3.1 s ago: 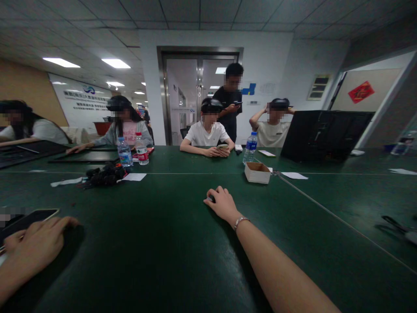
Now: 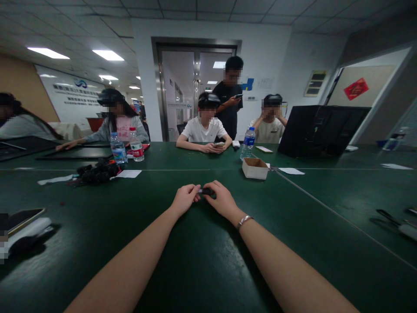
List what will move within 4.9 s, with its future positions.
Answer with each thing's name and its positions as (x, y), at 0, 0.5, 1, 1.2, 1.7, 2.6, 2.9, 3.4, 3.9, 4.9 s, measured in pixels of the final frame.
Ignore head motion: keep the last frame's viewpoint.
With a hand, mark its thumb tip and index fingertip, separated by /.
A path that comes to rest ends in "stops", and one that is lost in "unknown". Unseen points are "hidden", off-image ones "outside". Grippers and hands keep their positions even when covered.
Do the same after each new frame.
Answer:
left hand: (201, 186)/(200, 194) (201, 186)/(200, 195) (202, 189)/(200, 187) stops

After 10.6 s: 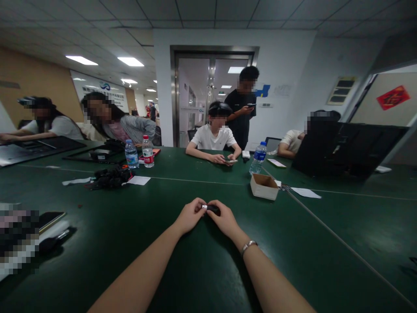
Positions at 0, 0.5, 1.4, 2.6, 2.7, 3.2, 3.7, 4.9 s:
black USB stick with metal plug: (211, 208) (211, 208) (212, 210) (212, 201) (212, 201) (211, 202) (211, 202) (248, 209)
left hand: (206, 209)/(207, 206) (206, 205)/(207, 207) (206, 207)/(207, 209) (207, 199)/(206, 202) (207, 198)/(206, 204) (206, 202)/(207, 199) (206, 198)/(205, 204) (168, 215)/(170, 206)
right hand: (209, 211)/(208, 206) (209, 210)/(207, 205) (210, 212)/(207, 207) (210, 203)/(208, 199) (210, 204)/(208, 199) (210, 205)/(208, 200) (209, 206)/(207, 201) (248, 208)/(245, 211)

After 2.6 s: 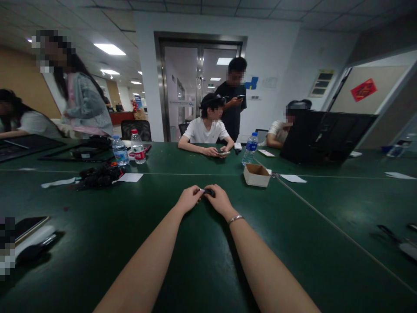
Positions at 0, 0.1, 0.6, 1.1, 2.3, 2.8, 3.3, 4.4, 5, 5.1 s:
black USB stick with metal plug: (208, 192) (208, 192) (207, 193) (207, 194) (243, 197) (301, 214) (317, 213) stops
black USB stick with metal plug: (36, 249) (36, 249) (36, 249) (36, 249) (36, 249) hidden hidden (105, 219) stops
left hand: (203, 191)/(203, 194) (203, 190)/(202, 195) (202, 193)/(203, 191) (202, 189)/(201, 195) (164, 209)/(166, 201) unknown
right hand: (207, 195)/(204, 190) (207, 195)/(205, 191) (206, 196)/(204, 191) (205, 197)/(203, 192) (244, 195)/(241, 199) (302, 202)/(302, 206) (303, 203)/(309, 207) (308, 211)/(305, 215) (307, 213)/(304, 219) (307, 213)/(304, 218)

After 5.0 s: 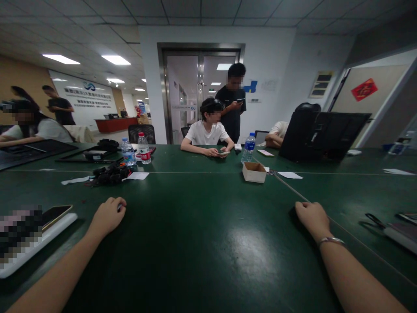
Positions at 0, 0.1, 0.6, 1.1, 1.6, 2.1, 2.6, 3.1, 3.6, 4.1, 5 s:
black USB stick with metal plug: (304, 203) (304, 203) (304, 203) (306, 202) (295, 212) stops
black USB stick with metal plug: (120, 207) (120, 207) (121, 207) (121, 207) (186, 182) (202, 189) (206, 189) stops
left hand: (124, 207)/(125, 207) (124, 207)/(125, 207) (124, 207)/(125, 207) (124, 207)/(126, 207) (183, 176)/(186, 176) (199, 181)/(201, 181) (196, 184)/(200, 183) (202, 185)/(201, 183) (202, 184)/(200, 184) (202, 183)/(200, 186) (202, 185)/(203, 181)
right hand: (298, 202)/(296, 209) (298, 202)/(296, 208) (297, 201)/(295, 207) (302, 198)/(301, 201) (218, 190)/(216, 188) (201, 196)/(199, 189) (205, 192)/(205, 190) (205, 193)/(204, 190) (205, 191)/(204, 187) stops

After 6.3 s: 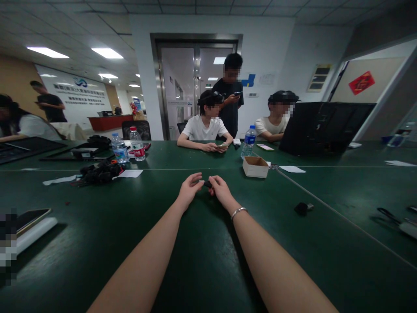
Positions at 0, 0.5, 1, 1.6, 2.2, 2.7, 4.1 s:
left hand: (204, 182)/(202, 176) (203, 180)/(202, 180) (204, 182)/(203, 183) (203, 182)/(203, 181) (205, 186)/(203, 183) (204, 186)/(203, 181) (203, 180)/(203, 190)

